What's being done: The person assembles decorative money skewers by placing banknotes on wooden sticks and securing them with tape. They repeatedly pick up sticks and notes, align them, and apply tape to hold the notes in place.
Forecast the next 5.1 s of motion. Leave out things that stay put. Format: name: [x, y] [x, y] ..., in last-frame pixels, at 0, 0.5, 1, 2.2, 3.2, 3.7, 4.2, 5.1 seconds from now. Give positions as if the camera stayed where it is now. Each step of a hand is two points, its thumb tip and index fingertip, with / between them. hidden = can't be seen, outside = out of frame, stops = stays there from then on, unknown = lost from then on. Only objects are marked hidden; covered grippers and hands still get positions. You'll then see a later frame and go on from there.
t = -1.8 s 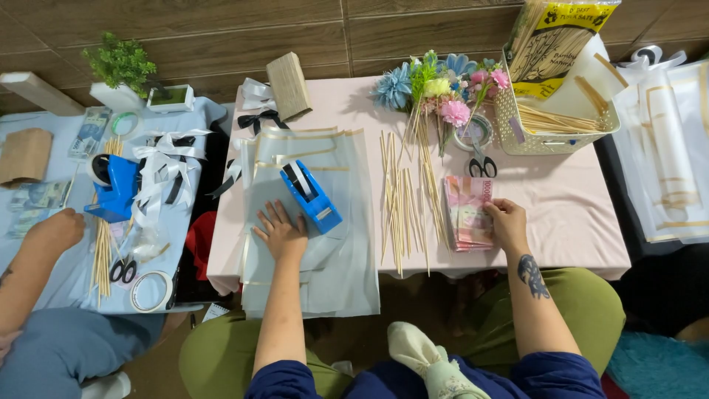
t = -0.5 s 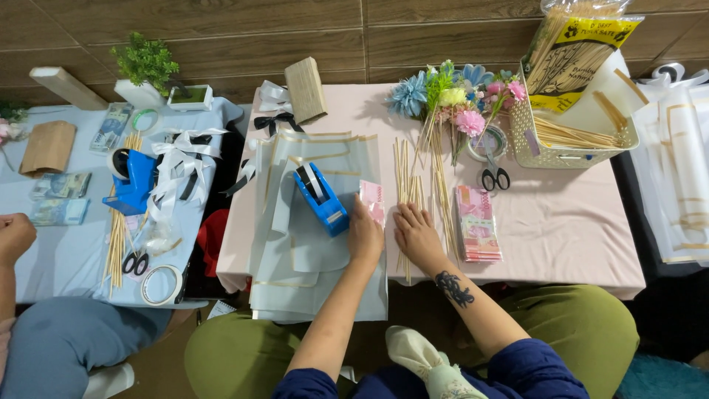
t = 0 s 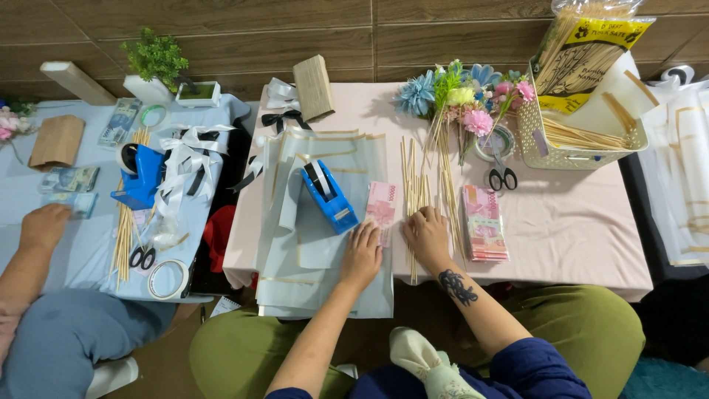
pink banknote: [381, 211] [385, 211] [383, 201] [383, 186] stops
wooden skewer: hidden hidden [398, 245] [387, 238] stops
left hand: [381, 248]/[380, 230] [388, 243]/[387, 226] [387, 228]/[385, 222] [387, 229]/[385, 230] [381, 231]/[384, 230] [380, 229]/[384, 228] [360, 228]/[348, 225] [336, 215]/[329, 198]
right hand: [404, 226]/[412, 227] [414, 220]/[418, 222] [401, 261]/[400, 265] [398, 229]/[394, 213] [396, 231]/[394, 214] [409, 201]/[406, 198] [424, 214]/[419, 211] [425, 221]/[423, 218]

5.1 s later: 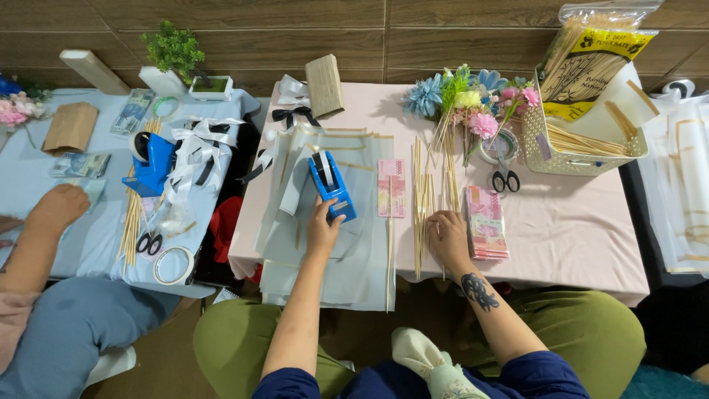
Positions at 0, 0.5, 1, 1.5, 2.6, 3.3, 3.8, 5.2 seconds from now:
wooden skewer: [390, 244] [390, 244] [390, 244] [390, 244] [390, 244] [390, 244] [390, 244] [384, 219]
left hand: [343, 215]/[337, 198] [339, 201]/[336, 205] [338, 199]/[335, 201] [342, 202]/[339, 206] [336, 220]/[333, 200] [346, 230]/[335, 215] [337, 224]/[324, 201] [388, 228]/[380, 226]
right hand: [431, 224]/[428, 221] [428, 226]/[425, 224] [421, 227]/[417, 224] [353, 208]/[345, 213] [350, 207]/[347, 211] [374, 204]/[373, 210] [344, 211]/[342, 214] [391, 174]/[391, 180]

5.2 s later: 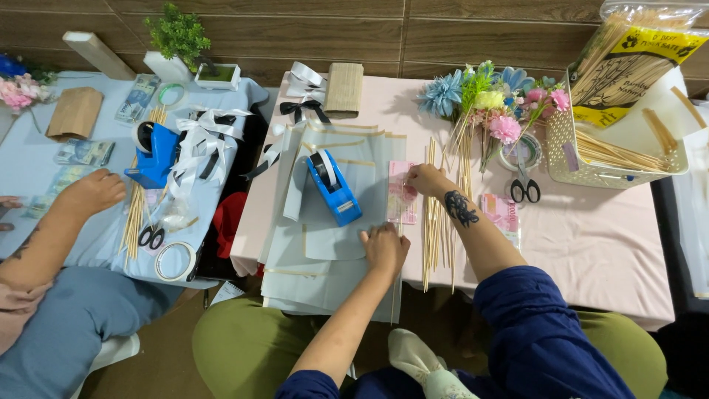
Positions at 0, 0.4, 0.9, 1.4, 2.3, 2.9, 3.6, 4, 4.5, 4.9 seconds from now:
wooden skewer: [399, 229] [397, 232] [399, 227] [401, 226] [400, 226] [402, 213] [405, 231] [412, 237] [404, 241] [402, 243]
blue tape dispenser: [333, 188] [333, 188] [333, 188] [333, 188] [333, 188] [334, 182] [536, 204] [586, 243] [562, 234] [563, 239]
right hand: [407, 181]/[407, 186] [409, 182]/[408, 186] [405, 186]/[405, 191] [401, 185]/[405, 192] [404, 182]/[410, 180] [332, 216]/[360, 201] [548, 249]/[576, 239] [582, 272]/[615, 276] [562, 260]/[598, 255] [584, 260]/[579, 259]

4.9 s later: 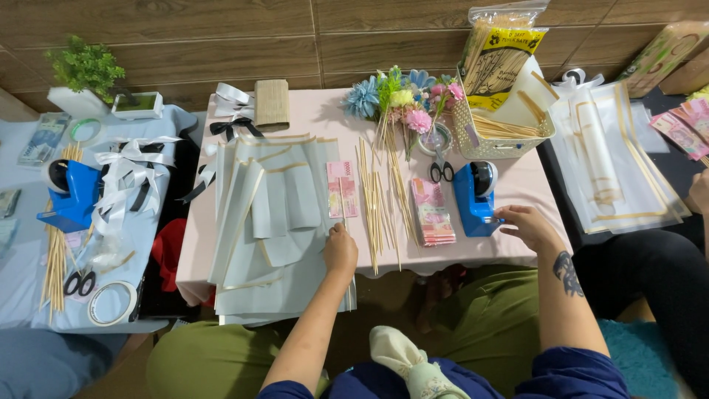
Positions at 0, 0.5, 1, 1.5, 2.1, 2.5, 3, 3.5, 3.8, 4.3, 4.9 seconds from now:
pink banknote: [342, 190] [342, 190] [342, 190] [342, 190] [342, 190] [342, 190] [342, 190] [342, 190] [342, 190] [326, 179] [305, 166]
wooden skewer: [345, 225] [346, 222] [347, 222] [346, 221] [343, 221] [342, 221] [341, 224] [342, 233] [344, 233] [363, 236] [307, 211]
left hand: [344, 237]/[341, 234] [343, 235]/[342, 233] [344, 235]/[342, 234] [343, 236]/[342, 237] [341, 237]/[341, 235] [342, 240]/[341, 237] [341, 240]/[341, 237] [347, 251]/[342, 252] [344, 249]/[341, 250] [317, 218]/[319, 218] [259, 212]/[259, 214]
right hand: [496, 213]/[493, 214] [499, 222]/[501, 226] [484, 238]/[483, 239] [361, 210]/[359, 210] [346, 214]/[347, 212] [346, 217]/[347, 214] [345, 219]/[342, 218] [347, 218]/[339, 216] [355, 214]/[341, 211] [364, 223]/[361, 229] [308, 218]/[309, 225]

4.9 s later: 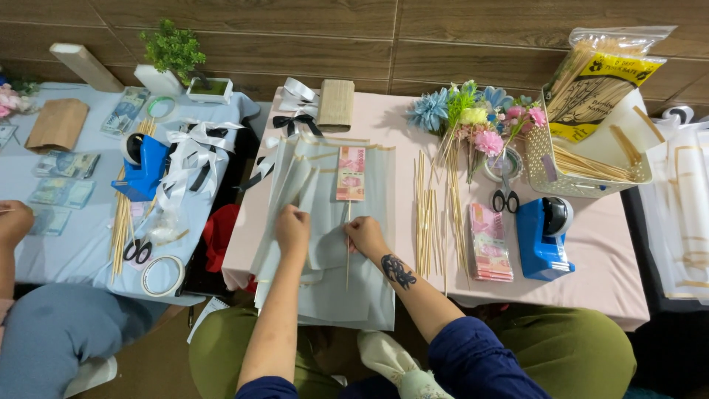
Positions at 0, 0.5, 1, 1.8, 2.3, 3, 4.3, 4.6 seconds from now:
pink banknote: [351, 174] [350, 172] [353, 170] [424, 168] stops
wooden skewer: [349, 227] [346, 224] [347, 226] [417, 218] stops
stack of gold-edged wrapping sheets: [329, 229] [326, 228] [327, 228] [330, 228] [325, 227] [355, 205] [338, 227] [332, 229]
left hand: [298, 213]/[298, 214] [279, 218]/[263, 207] [327, 227]/[304, 210] [334, 227]/[315, 205] [339, 225]/[319, 206] [126, 222]/[137, 212] [66, 245]/[77, 241] [215, 245]/[206, 241]
right hand: [345, 227]/[345, 234] [343, 226]/[344, 236] [345, 225]/[348, 239] [376, 219]/[396, 211] [355, 214]/[366, 205] [331, 183]/[339, 175] [380, 212]/[385, 200] [379, 215]/[390, 198]

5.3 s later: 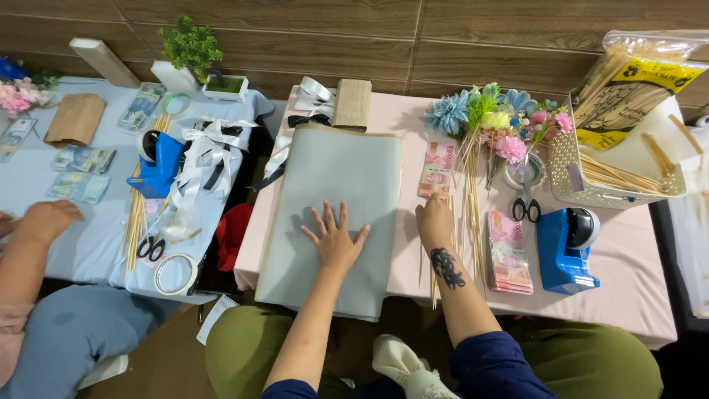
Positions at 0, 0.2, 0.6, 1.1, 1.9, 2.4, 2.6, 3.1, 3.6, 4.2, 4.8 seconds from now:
pink banknote: [436, 171] [436, 171] [441, 168] [437, 163] [315, 152] [313, 154] stops
wooden skewer: [424, 227] [424, 227] [436, 220] [424, 217] [313, 205] [310, 207] stops
pink banknote: hidden hidden hidden hidden [501, 239] [506, 234] [511, 240] [396, 228] [383, 215] [382, 209] [382, 207]
wooden skewer: hidden hidden hidden hidden hidden hidden hidden hidden hidden [393, 265] [378, 239]
left hand: [363, 228]/[340, 205] [369, 228]/[345, 206] [361, 224]/[345, 205] [413, 242]/[409, 242] [313, 223]/[307, 225] [312, 223]/[305, 227] [330, 222]/[323, 220] [403, 230]/[394, 223] [380, 232]/[372, 215] [392, 242]/[391, 243] [376, 243]/[377, 239]
right hand: [420, 208]/[428, 207] [426, 216]/[432, 217] [435, 216]/[440, 218] [417, 215]/[422, 219] [510, 240]/[529, 236] [528, 242]/[531, 241] [524, 243]/[526, 246] [437, 234]/[436, 235] [439, 235]/[443, 239] [398, 268]/[394, 270] [569, 253]/[574, 249]

